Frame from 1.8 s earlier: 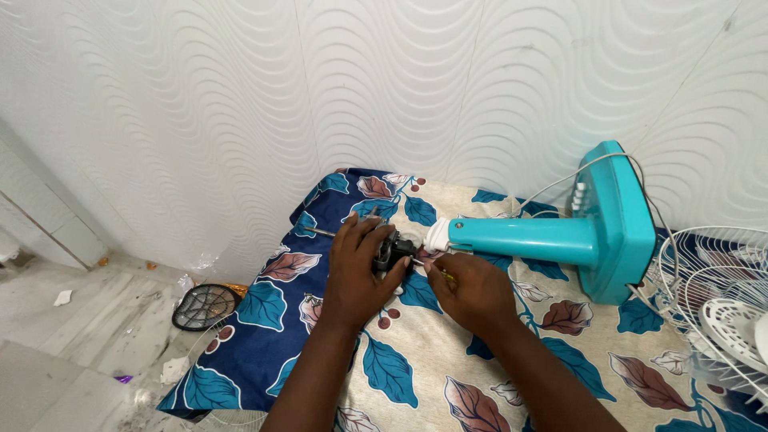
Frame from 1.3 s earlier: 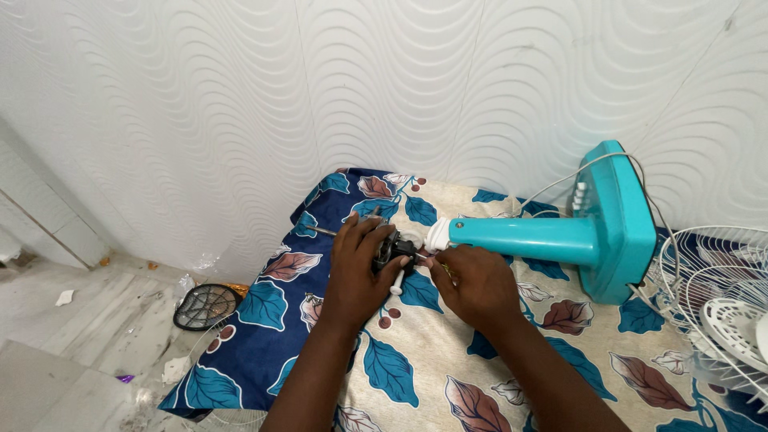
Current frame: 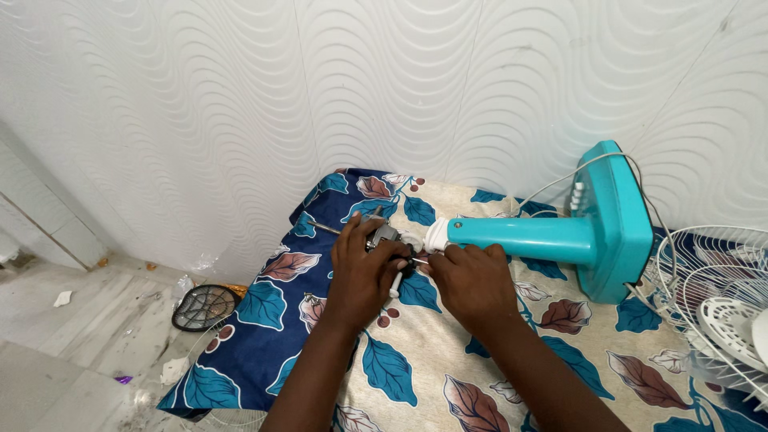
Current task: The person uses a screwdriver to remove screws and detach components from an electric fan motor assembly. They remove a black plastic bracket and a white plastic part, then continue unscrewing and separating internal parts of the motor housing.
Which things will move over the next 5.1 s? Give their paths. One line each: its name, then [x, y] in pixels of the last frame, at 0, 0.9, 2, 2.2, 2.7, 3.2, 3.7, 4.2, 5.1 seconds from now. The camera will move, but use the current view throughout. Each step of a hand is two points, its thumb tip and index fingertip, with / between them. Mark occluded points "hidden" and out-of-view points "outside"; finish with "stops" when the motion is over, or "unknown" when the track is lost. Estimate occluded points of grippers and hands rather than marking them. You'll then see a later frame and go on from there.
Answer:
right hand: [429, 269]/[434, 265] [423, 269]/[429, 265] [417, 268]/[419, 260] [416, 266]/[417, 261] [399, 262]/[405, 255] [421, 266]/[426, 259] [418, 265]/[420, 253] [405, 264]/[411, 259] [405, 268]/[414, 261]

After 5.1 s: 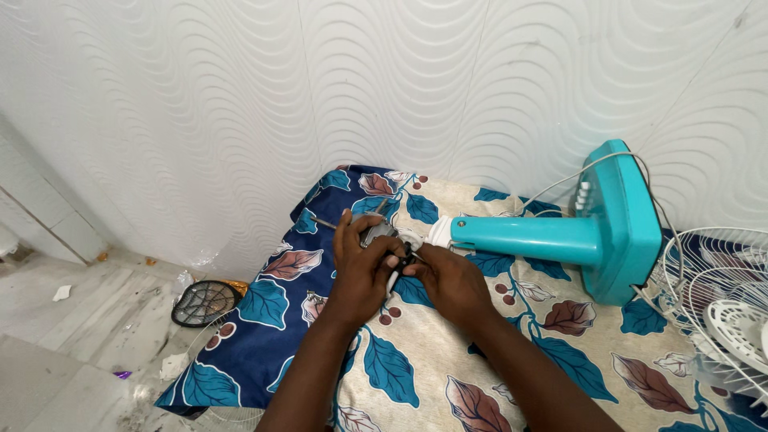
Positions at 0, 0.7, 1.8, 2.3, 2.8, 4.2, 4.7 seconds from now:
yellow-handled screwdriver: [416, 256] hidden [435, 253] [434, 257] [431, 254] [438, 258] [429, 240]
grey metal fan motor: [379, 235] [384, 235] [395, 235] stops
black plastic bracket with white rod: [396, 271] [402, 257] [411, 255] stops
left hand: [401, 253]/[400, 252] [402, 258]/[403, 239] [409, 243]/[413, 228] [408, 242]/[410, 226] [408, 242]/[409, 226] stops
right hand: [409, 266]/[418, 259] [439, 267]/[430, 236] [447, 261]/[438, 262] [446, 262]/[435, 266] [440, 259]/[429, 264] [432, 262]/[434, 248] [416, 243]/[426, 239]

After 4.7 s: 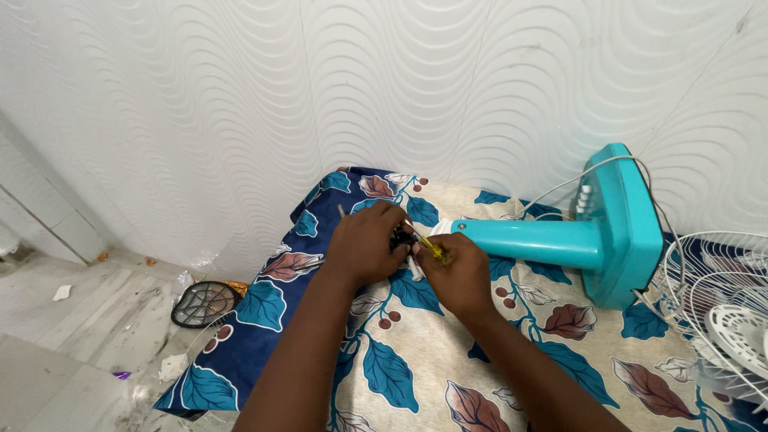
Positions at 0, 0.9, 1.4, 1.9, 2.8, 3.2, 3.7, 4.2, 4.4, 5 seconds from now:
yellow-handled screwdriver: [430, 245] [424, 243] [425, 244] [427, 245] [431, 248] [432, 255] [434, 254] [436, 257] [430, 263] [432, 257]
grey metal fan motor: [392, 236] [392, 236] [394, 237] [396, 238] [395, 238] [391, 236] [387, 239] [368, 236] stops
left hand: [408, 248]/[405, 226] [409, 249]/[408, 214] [410, 250]/[409, 212] [410, 250]/[410, 212] [407, 247]/[410, 214] [405, 244]/[405, 216] [411, 238]/[408, 231] [407, 281]/[401, 263] [412, 285]/[407, 274] [395, 268]/[393, 261]
right hand: [416, 248]/[426, 244] [413, 248]/[422, 243] [414, 251]/[423, 245] [414, 252]/[423, 244] [419, 252]/[427, 247] [418, 261]/[425, 256] [419, 264]/[422, 259] [421, 270]/[421, 261] [415, 274]/[415, 266] [417, 270]/[414, 265]

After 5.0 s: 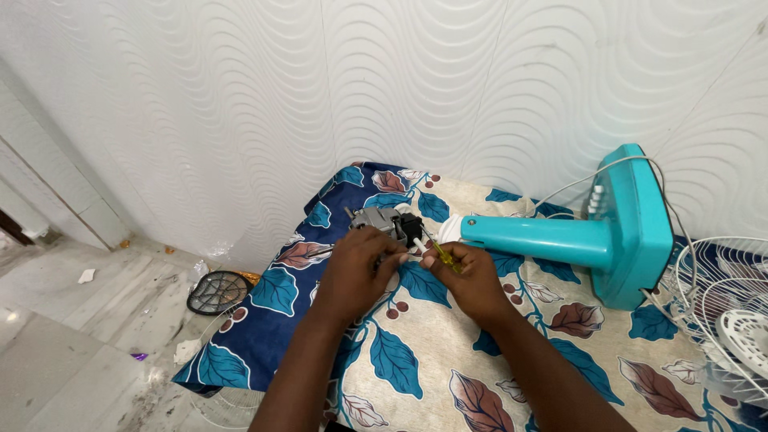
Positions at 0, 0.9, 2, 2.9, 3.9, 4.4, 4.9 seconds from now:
yellow-handled screwdriver: [440, 251] [440, 249] [444, 247] [445, 249] [466, 243] [461, 248] [495, 255]
grey metal fan motor: [379, 223] [379, 223] [379, 233] [386, 235] [385, 236] [385, 235] [391, 236]
black plastic bracket with white rod: [415, 238] [415, 238] [417, 240] [421, 244] [434, 254] [430, 258] [463, 260]
left hand: [404, 259]/[402, 252] [322, 278]/[322, 275] [381, 267]/[359, 215] [398, 260]/[379, 206] [399, 261]/[379, 206] [390, 258]/[379, 210] [402, 257]/[397, 219]
right hand: [425, 263]/[423, 258] [423, 262]/[424, 257] [431, 253]/[431, 254] [437, 257]/[442, 252] [469, 256]/[459, 254] [460, 259]/[453, 256] [497, 267]/[493, 266]

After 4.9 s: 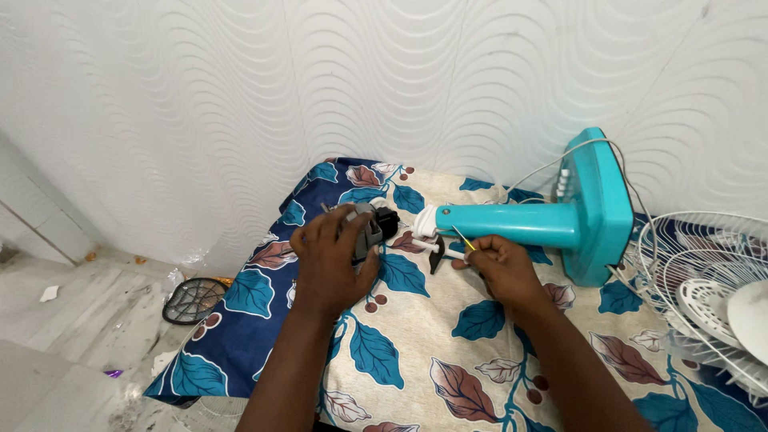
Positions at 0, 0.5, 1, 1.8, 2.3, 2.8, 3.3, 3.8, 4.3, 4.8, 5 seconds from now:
yellow-handled screwdriver: [468, 244] [508, 258] [546, 278] [665, 331] [671, 334] [679, 340] [543, 316] [468, 285] [470, 273] stops
grey metal fan motor: [365, 232] [361, 228] [361, 228] [361, 228] [361, 228] [361, 228] [371, 223] [357, 222] [369, 228] [375, 246] [378, 254]
black plastic bracket with white rod: [437, 251] [476, 275] [509, 289] [611, 328] [613, 324] [621, 338] stops
left hand: [375, 251]/[368, 214] [473, 270]/[474, 263] [505, 286]/[502, 280] [619, 325]/[609, 322] [600, 313]/[596, 304] [561, 301]/[567, 279] [405, 231]/[401, 214] [380, 227]/[335, 205] [387, 237]/[356, 201] [382, 232]/[363, 219] [380, 235]/[357, 203]
right hand: [470, 255]/[467, 255] [507, 268]/[503, 269] [539, 286]/[537, 288] [655, 334]/[654, 334] [659, 328]/[667, 335] [665, 327]/[672, 333] [538, 321]/[539, 313] [467, 297]/[463, 278] [458, 275]/[459, 266] stops

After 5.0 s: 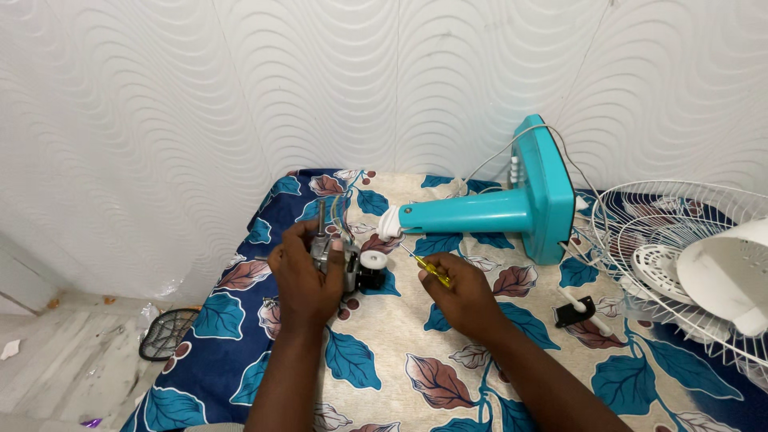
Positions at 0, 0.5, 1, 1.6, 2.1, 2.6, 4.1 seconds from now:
yellow-handled screwdriver: [431, 270] [429, 271] [428, 273] [423, 273] [423, 280] stops
grey metal fan motor: [342, 263] [342, 262] [343, 250] [354, 243] [356, 246] stops
left hand: [336, 245]/[309, 216] [330, 240]/[324, 231] [324, 244]/[322, 229] [349, 253]/[348, 240] [344, 267]/[353, 241] [352, 280]/[358, 247] [359, 262]/[345, 233]

